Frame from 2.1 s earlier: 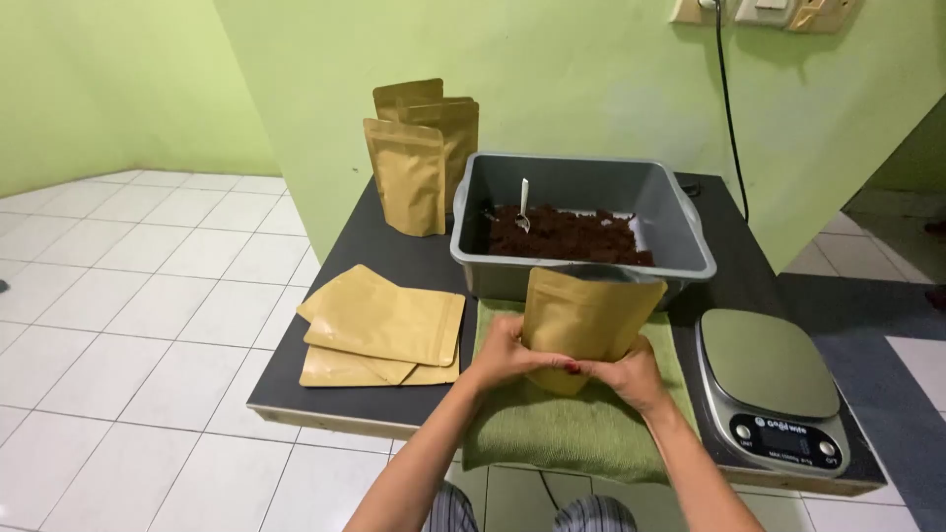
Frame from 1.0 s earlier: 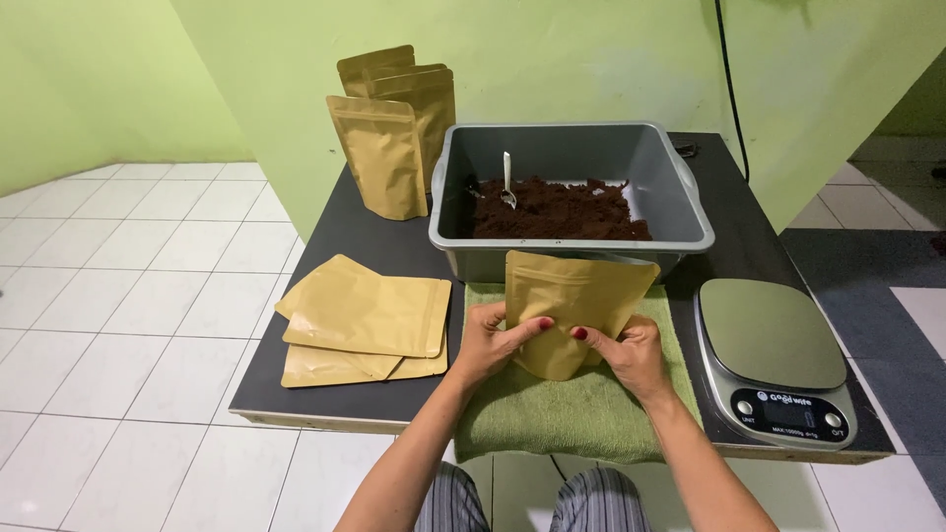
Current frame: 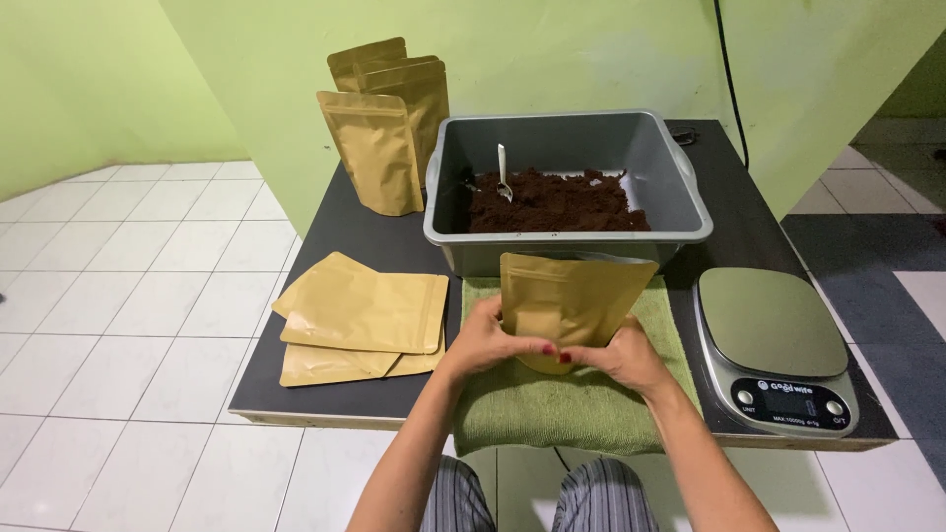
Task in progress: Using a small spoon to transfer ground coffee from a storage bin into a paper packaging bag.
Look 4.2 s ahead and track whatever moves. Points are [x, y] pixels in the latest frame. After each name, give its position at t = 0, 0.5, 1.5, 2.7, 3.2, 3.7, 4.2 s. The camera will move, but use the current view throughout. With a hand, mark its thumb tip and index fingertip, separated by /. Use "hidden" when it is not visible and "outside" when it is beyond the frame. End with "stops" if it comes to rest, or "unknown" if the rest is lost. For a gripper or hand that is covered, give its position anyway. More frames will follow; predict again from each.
brown kraft paper pouch: [569, 310] [569, 312] [566, 306] [566, 303] [565, 307] [574, 352] [576, 412]
left hand: [555, 350]/[551, 310] [542, 377]/[540, 328] [552, 364]/[545, 332] [558, 330]/[550, 316] [558, 318]/[545, 309] [556, 384]/[553, 338] [547, 386]/[551, 351]
right hand: [551, 365]/[555, 337] [556, 374]/[560, 330] [559, 360]/[562, 325] [548, 337]/[557, 309] [550, 324]/[560, 298] [560, 369]/[560, 339] [572, 392]/[567, 356]

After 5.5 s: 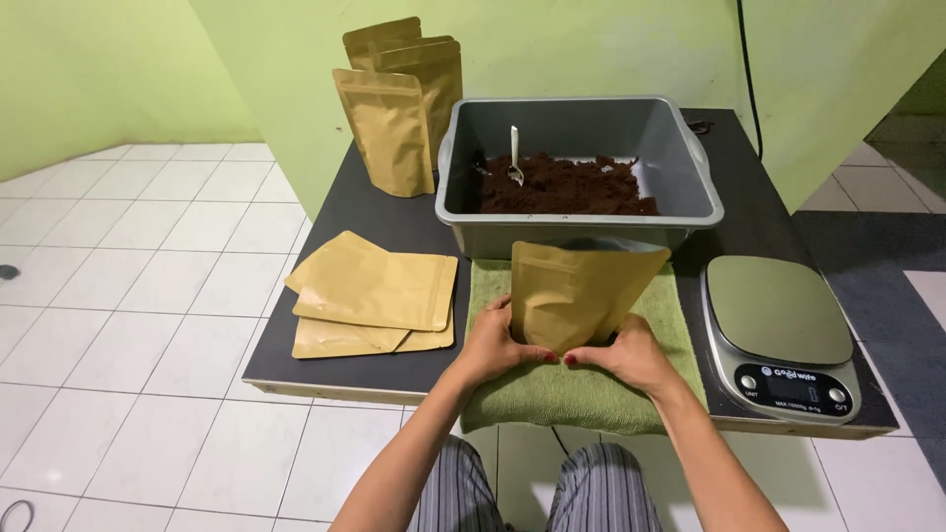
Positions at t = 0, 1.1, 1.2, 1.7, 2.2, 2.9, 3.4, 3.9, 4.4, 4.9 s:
left hand: [553, 356]/[541, 315] [557, 359]/[545, 327] [555, 356]/[545, 328] [565, 347]/[554, 321] [559, 342]/[548, 316] [563, 334]/[549, 319] [563, 328]/[547, 319] [566, 324]/[551, 311] [569, 314]/[543, 328] [569, 301]/[550, 303]
right hand: [561, 357]/[567, 330] [568, 356]/[577, 328] [567, 352]/[576, 327] [560, 341]/[568, 308] [564, 340]/[569, 317] [554, 343]/[564, 294] [558, 335]/[565, 304] [566, 322]/[571, 303] [571, 314]/[575, 300] [571, 312]/[574, 304]

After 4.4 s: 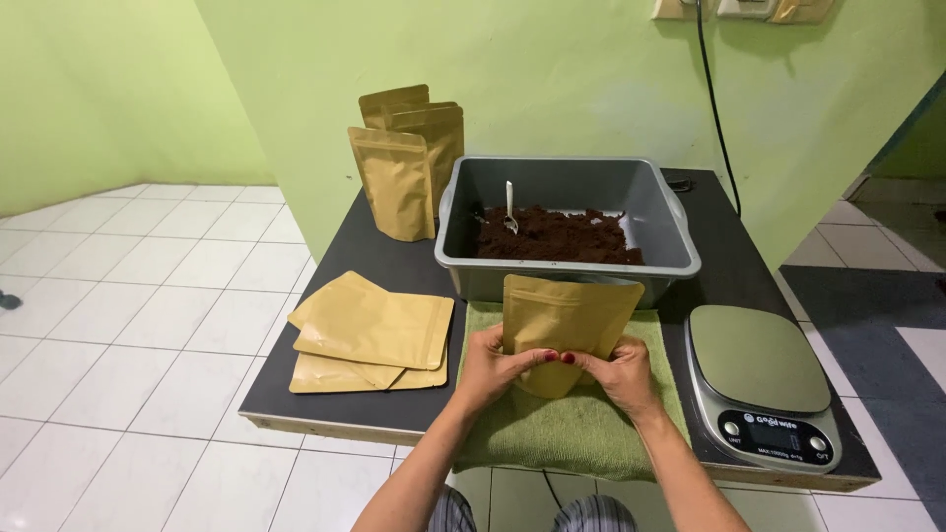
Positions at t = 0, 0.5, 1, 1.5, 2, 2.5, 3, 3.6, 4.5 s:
left hand: [558, 356]/[533, 369] [558, 344]/[540, 346] [561, 328]/[551, 332] [528, 316]/[533, 334] [531, 322]/[535, 338] [543, 384]/[533, 362] [540, 404]/[529, 369] [541, 400]/[517, 382] [516, 386]/[515, 373]
right hand: [561, 357]/[565, 344] [560, 355]/[564, 348] [581, 341]/[577, 343] [602, 337]/[588, 345] [605, 334]/[599, 366] [549, 361]/[572, 385] [548, 399]/[558, 358] [550, 401]/[558, 371] [578, 386]/[578, 380]

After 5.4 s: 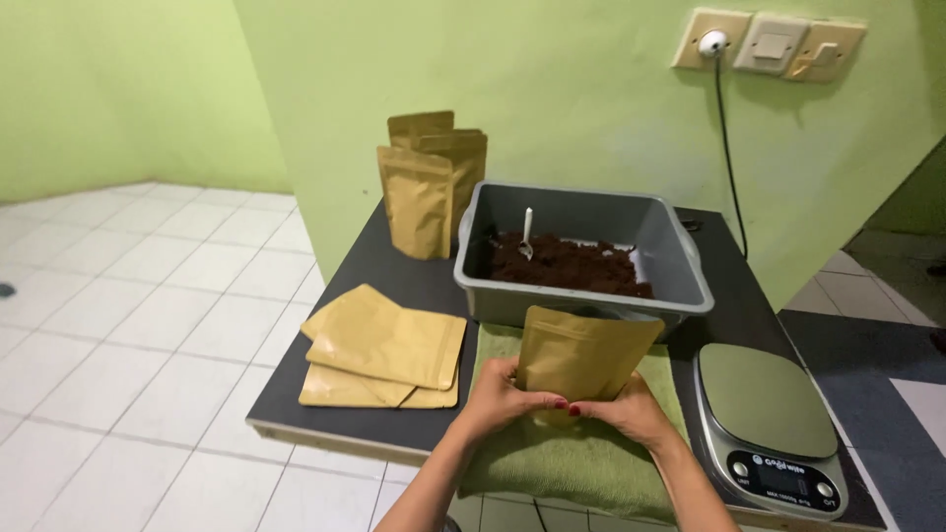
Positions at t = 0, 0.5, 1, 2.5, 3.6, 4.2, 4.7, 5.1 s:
left hand: [564, 405]/[557, 376] [583, 379]/[566, 362] [579, 362]/[568, 359] [559, 332]/[553, 345] [584, 344]/[573, 340] [572, 342]/[573, 315] [575, 325]/[566, 325] [569, 325]/[560, 326]
right hand: [570, 409]/[571, 378] [589, 381]/[593, 337] [579, 375]/[584, 361] [609, 341]/[614, 331] [624, 332]/[629, 324] [592, 351]/[594, 310] [605, 331]/[597, 324] [611, 329]/[618, 336]

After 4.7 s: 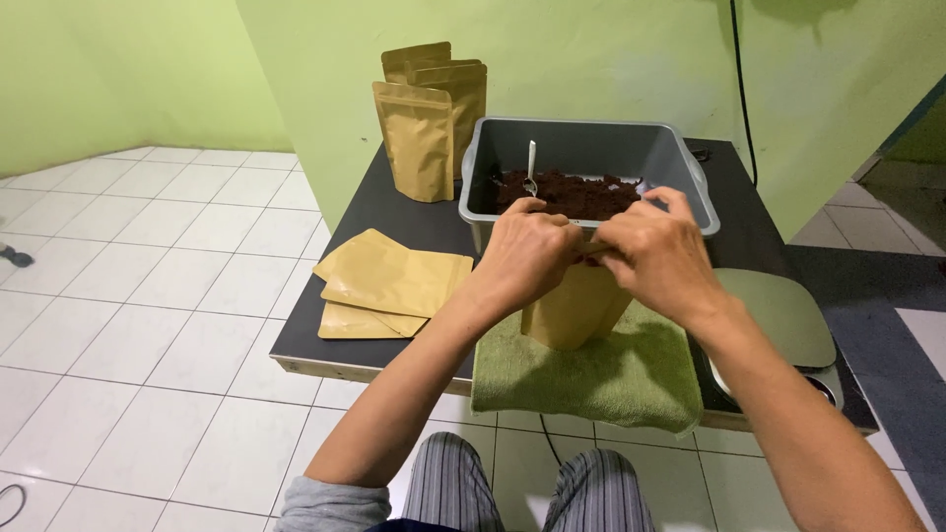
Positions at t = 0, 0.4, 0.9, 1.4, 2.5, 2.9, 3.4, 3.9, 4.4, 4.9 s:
left hand: [576, 248]/[567, 249] [570, 248]/[561, 250] [556, 244]/[534, 254] [544, 246]/[531, 249] [529, 277]/[536, 284] [536, 251]/[541, 255] [535, 283]/[537, 280] [532, 302]/[532, 297] [562, 338]/[550, 309] [555, 354]/[539, 332]
right hand: [606, 253]/[598, 246] [611, 249]/[617, 254] [632, 239]/[642, 258] [656, 249]/[652, 258] [634, 281]/[633, 302] [644, 250]/[640, 268] [617, 294]/[618, 294] [609, 308]/[608, 296] [577, 343]/[582, 320] [569, 350]/[578, 326]

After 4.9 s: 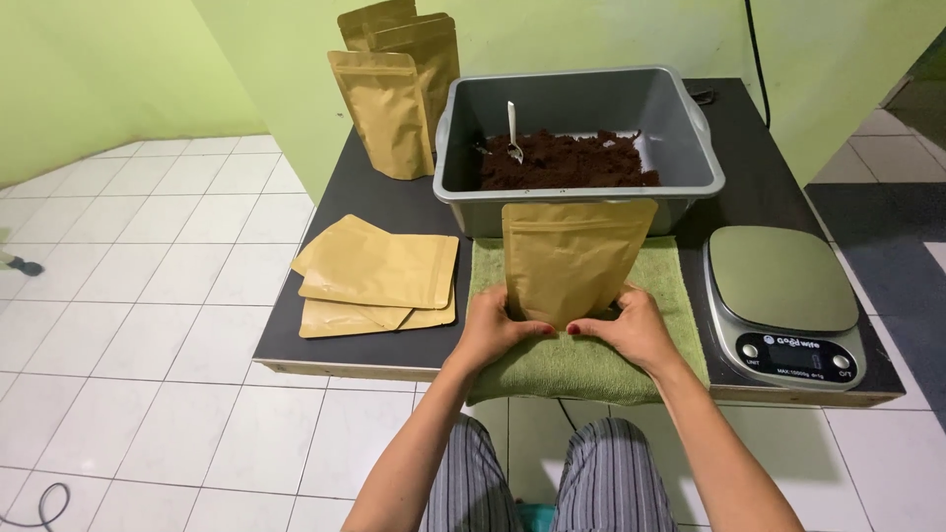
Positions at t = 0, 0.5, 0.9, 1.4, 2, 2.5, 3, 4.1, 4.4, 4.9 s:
brown kraft paper pouch: [568, 263] [569, 268] [568, 267] [569, 265] [571, 267] [569, 268] [566, 266] [569, 269] [575, 278] [579, 282]
left hand: [548, 333]/[530, 311] [552, 335]/[530, 310] [554, 335]/[529, 307] [558, 328]/[538, 303] [568, 294]/[547, 284] [571, 274]/[555, 261] [564, 252]/[549, 239] [560, 236]/[550, 194] [605, 234]/[607, 220] [630, 240]/[628, 231]
right hand: [561, 328]/[570, 302] [570, 338]/[580, 308] [567, 338]/[582, 305] [558, 332]/[567, 303] [562, 291]/[572, 266] [568, 271]/[580, 248] [596, 240]/[604, 225] [629, 224]/[625, 228] [646, 226]/[647, 231] [652, 234]/[644, 234]

